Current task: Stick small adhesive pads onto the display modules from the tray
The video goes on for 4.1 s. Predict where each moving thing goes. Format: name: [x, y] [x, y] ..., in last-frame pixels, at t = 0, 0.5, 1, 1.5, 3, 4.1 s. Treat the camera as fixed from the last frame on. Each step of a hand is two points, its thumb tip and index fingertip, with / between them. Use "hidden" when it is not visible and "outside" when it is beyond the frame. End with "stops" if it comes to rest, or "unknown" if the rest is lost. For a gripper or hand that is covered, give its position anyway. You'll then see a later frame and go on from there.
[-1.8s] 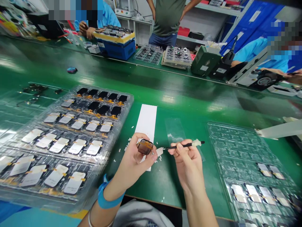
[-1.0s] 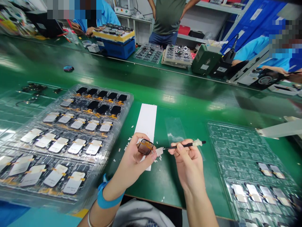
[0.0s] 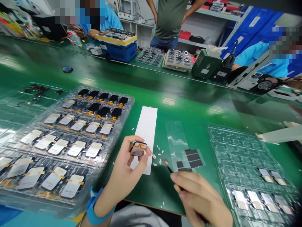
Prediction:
black tweezers with tape wrap: [186, 194] [176, 190] [173, 188] [193, 180] [210, 182] [193, 172]
display module with orange flex cable: [138, 149] [149, 157] [149, 155] [144, 149] [146, 152] [157, 156]
small beige adhesive pad: [165, 162] [161, 162] [159, 162] [166, 165] [173, 164] [159, 156]
left hand: [149, 152]/[144, 144] [156, 165]/[156, 152] [155, 161]/[155, 149] [153, 155]/[149, 143] [155, 158]/[152, 143] [154, 150]/[157, 151]
right hand: [180, 189]/[175, 192] [169, 198]/[159, 203] [167, 199]/[158, 201] [187, 179]/[191, 185] [199, 173]/[208, 180] [181, 162]/[189, 166]

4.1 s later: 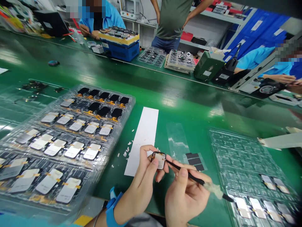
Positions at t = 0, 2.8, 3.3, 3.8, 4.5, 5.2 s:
black tweezers with tape wrap: [196, 179] hidden hidden hidden [165, 190] [170, 162]
display module with orange flex cable: [159, 160] hidden hidden hidden [81, 105] [81, 105]
display module with orange flex cable: [94, 107] hidden hidden hidden [147, 168] [145, 166]
left hand: [156, 154]/[158, 155] [80, 109]/[89, 104] [93, 109]/[91, 102] [97, 107]/[102, 97] [156, 165]/[157, 167] [152, 165]/[151, 168]

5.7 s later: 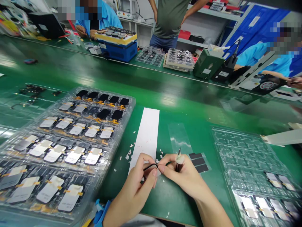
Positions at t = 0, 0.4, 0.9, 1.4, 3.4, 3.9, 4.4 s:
black tweezers with tape wrap: [178, 164] [176, 165] [178, 162] [202, 156] hidden hidden hidden
display module with orange flex cable: [150, 168] [151, 168] [152, 167] [190, 179] hidden [157, 155] [128, 147]
left hand: [155, 168]/[153, 171] [155, 167]/[154, 169] [154, 165]/[152, 167] [188, 192]/[194, 187] unknown
right hand: [157, 165]/[158, 172] [156, 164]/[161, 172] [166, 158]/[166, 165] [200, 169]/[197, 151] unknown

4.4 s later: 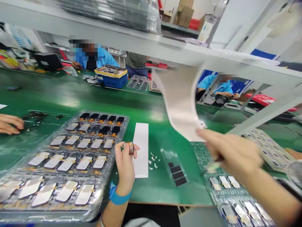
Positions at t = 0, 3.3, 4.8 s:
black tweezers with tape wrap: [217, 163] [192, 165] [187, 170]
display module with orange flex cable: [129, 148] hidden [159, 165]
long sheet of beige adhesive pads: [182, 104] [162, 160] [162, 160]
right hand: [199, 149]/[193, 143] [183, 164]/[183, 164] [177, 166]/[180, 168]

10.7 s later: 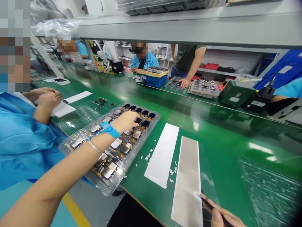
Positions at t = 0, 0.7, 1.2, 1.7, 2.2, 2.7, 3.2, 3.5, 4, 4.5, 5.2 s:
black tweezers with tape wrap: hidden [237, 220] [194, 198] [181, 199] [179, 163] [190, 166] [190, 168] [189, 176] [218, 181] [224, 206] [237, 223]
display module with orange flex cable: [138, 120] [138, 154] [168, 177] [166, 179] [169, 183] [165, 174] [165, 175] [165, 173] [169, 183] [184, 222] [175, 186]
left hand: [140, 122]/[139, 118] [150, 153]/[148, 156] [177, 174]/[178, 177] [174, 173]/[176, 178] [174, 176]/[174, 180] [168, 166]/[167, 170] [168, 167]/[167, 170] [167, 166]/[166, 169] [173, 176]/[175, 181] [186, 214]/[198, 219] [184, 179]/[184, 182]

